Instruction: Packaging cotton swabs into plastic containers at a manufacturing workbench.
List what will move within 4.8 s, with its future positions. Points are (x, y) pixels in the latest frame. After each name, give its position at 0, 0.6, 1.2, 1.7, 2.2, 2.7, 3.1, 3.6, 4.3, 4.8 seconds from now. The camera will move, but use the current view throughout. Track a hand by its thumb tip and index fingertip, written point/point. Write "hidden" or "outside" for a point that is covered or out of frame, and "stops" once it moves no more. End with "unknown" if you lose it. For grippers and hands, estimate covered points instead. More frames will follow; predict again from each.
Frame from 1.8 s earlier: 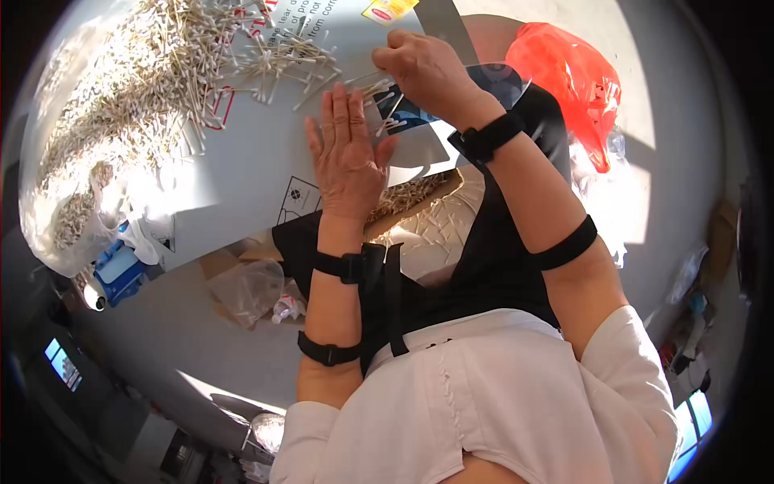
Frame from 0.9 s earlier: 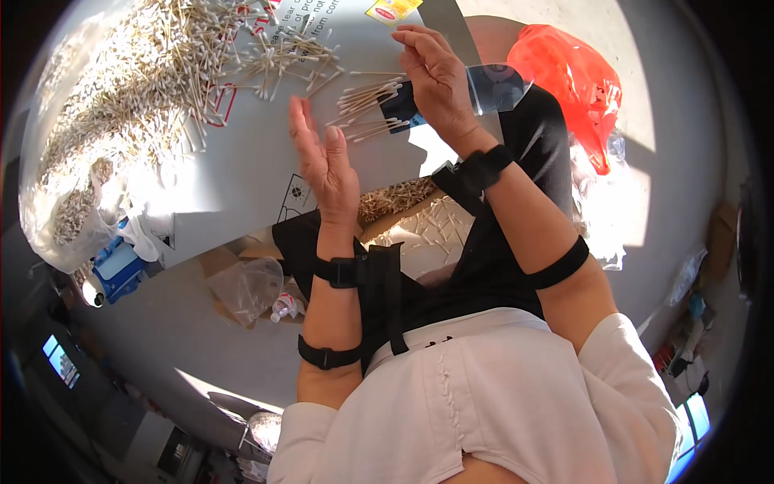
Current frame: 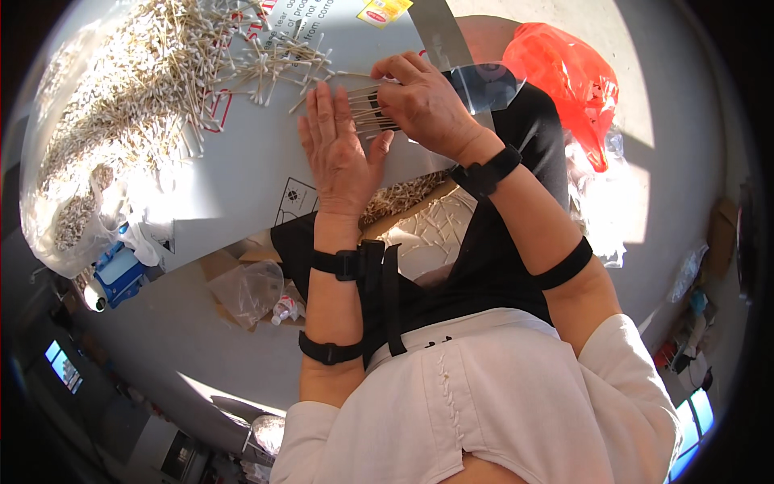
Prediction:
row of cotton swabs: (368, 111) (382, 110) (374, 113) (385, 110) (387, 114) (389, 117) (390, 116) (380, 115) stops
left hand: (389, 131)/(338, 87) (395, 137)/(367, 89) (337, 106)/(324, 77) (405, 140)/(367, 91) (407, 143)/(367, 93) (409, 143)/(366, 95) (407, 138)/(364, 93) (334, 103)/(321, 77) (328, 104)/(319, 99) (320, 91)/(318, 89)
right hand: (389, 105)/(392, 103) (418, 92)/(407, 74) (403, 73)/(392, 54) (404, 108)/(397, 95) (406, 114)/(410, 110) (408, 112)/(409, 107) (429, 99)/(425, 88) (405, 78)/(393, 57) unknown

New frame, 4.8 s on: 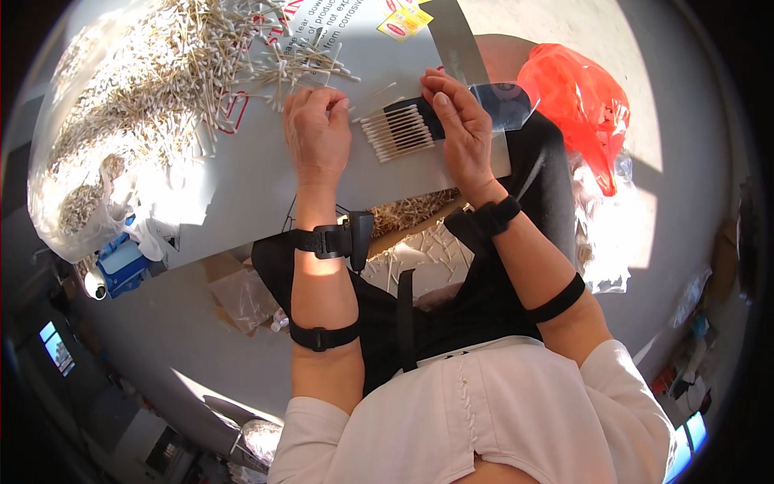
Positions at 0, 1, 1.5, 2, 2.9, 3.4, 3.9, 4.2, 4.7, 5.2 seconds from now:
left hand: (338, 104)/(336, 101) (340, 95)/(337, 94) (369, 110)/(376, 95) (356, 95)/(350, 71) (409, 146)/(380, 88) unknown
right hand: (438, 95)/(425, 78) (436, 94)/(426, 82) (413, 74)/(400, 53) (415, 89)/(407, 66) (457, 94)/(446, 75) (439, 138)/(433, 128) (436, 138)/(433, 132) (434, 133)/(431, 126) (433, 129)/(430, 120) (429, 122)/(427, 115)

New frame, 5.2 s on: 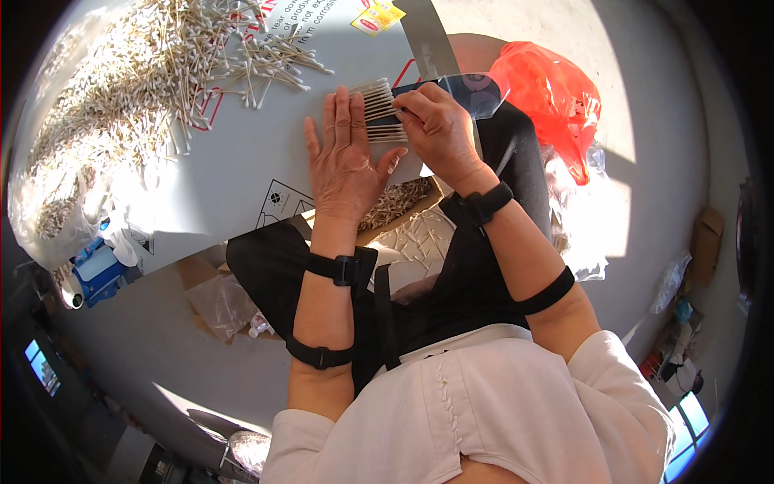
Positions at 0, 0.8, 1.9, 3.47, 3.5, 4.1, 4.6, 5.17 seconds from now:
row of cotton swabs: (379, 113) (379, 114) (379, 114) (380, 114) (381, 113) (381, 111) (404, 98) (423, 92)
dark flat metal strip: (455, 91) (455, 91) (455, 91) (455, 91) (455, 91) (421, 108) (437, 101) (439, 107)
small clear plastic bag: (480, 94) (480, 94) (480, 94) (480, 94) (480, 94) (484, 87) (464, 92) (458, 85)
right hand: (401, 114)/(399, 107) (398, 107)/(396, 101) (400, 106)/(396, 99) (403, 131)/(384, 100) (404, 128)/(384, 98) (443, 104)/(449, 108) (451, 98)/(462, 99) (445, 90)/(453, 94)

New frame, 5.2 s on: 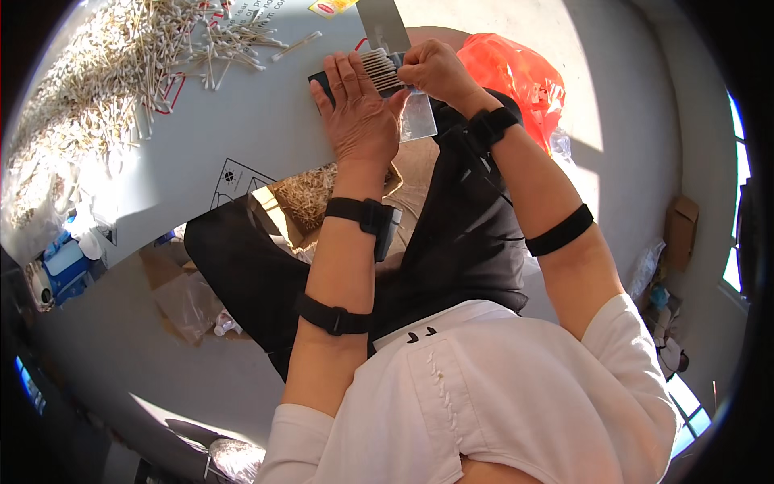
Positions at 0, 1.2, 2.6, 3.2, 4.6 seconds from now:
row of cotton swabs: (377, 71) (393, 75) (398, 83) stops
dark flat metal strip: (385, 73) (396, 71) (396, 72) (400, 71) (415, 63)
small clear plastic bag: (412, 64) (421, 74) (411, 85) (408, 83) (404, 81)
yellow paper label: hidden (327, 4) (314, 15) (338, 52) (394, 81)
left hand: (403, 93)/(349, 55) (360, 69)/(320, 48) (316, 19)/(300, 14) (324, 43)/(317, 49) (372, 75)/(367, 60)
right hand: (400, 71)/(408, 75) (458, 69)/(450, 78) (426, 67)/(413, 73) (421, 63)/(408, 69) (422, 61)/(407, 66)

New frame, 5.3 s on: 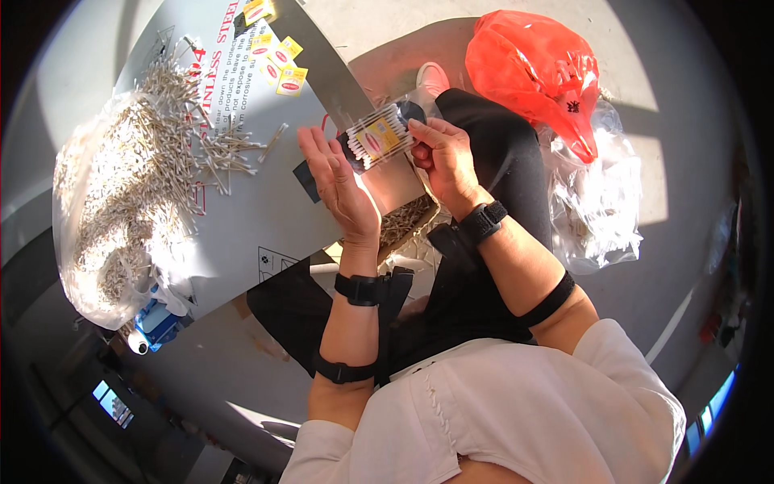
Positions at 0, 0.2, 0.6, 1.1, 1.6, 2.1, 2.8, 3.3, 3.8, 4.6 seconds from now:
dark flat metal strip: (363, 145) (360, 146) (362, 145) (353, 150) (319, 167) stops
small bunch of cotton swabs: hidden hidden hidden hidden hidden (307, 172) (319, 170) (310, 182) (296, 184) (294, 181)
left hand: (339, 152)/(307, 128) (336, 151)/(309, 127) (330, 146)/(307, 123) (345, 137)/(312, 115) (289, 159)/(285, 156) (269, 147)/(253, 146) (292, 187)/(286, 190) (279, 185)/(272, 180) (232, 162)/(224, 152) (222, 176)/(215, 171)
right hand: (411, 118)/(418, 136) (408, 118)/(412, 132) (402, 96)/(396, 110) (394, 108)/(393, 112) (345, 171)/(346, 155) (318, 166)/(313, 157) (333, 172)/(333, 169) (322, 179)/(323, 178) (247, 154)/(253, 147) (291, 176)/(299, 176)

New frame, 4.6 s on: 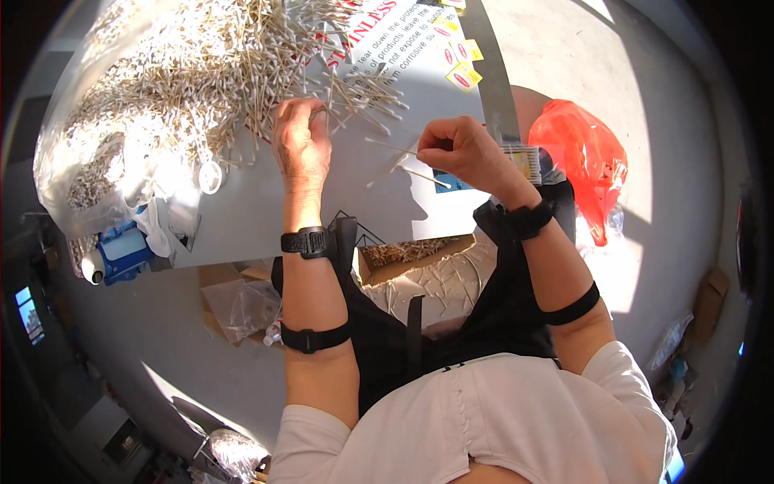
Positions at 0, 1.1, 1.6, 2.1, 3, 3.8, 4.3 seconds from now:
left hand: (322, 115)/(320, 105) (368, 133)/(370, 123) (368, 148)/(370, 136) (349, 147)/(351, 138) (355, 126)/(337, 128) (370, 145)/(365, 136) (368, 124)/(350, 80)
right hand: (423, 156)/(428, 160) (429, 178)/(431, 159) (427, 163)/(432, 147) (427, 137)/(432, 136) (416, 145)/(422, 143) (422, 170)/(427, 161) (387, 106)/(402, 77)

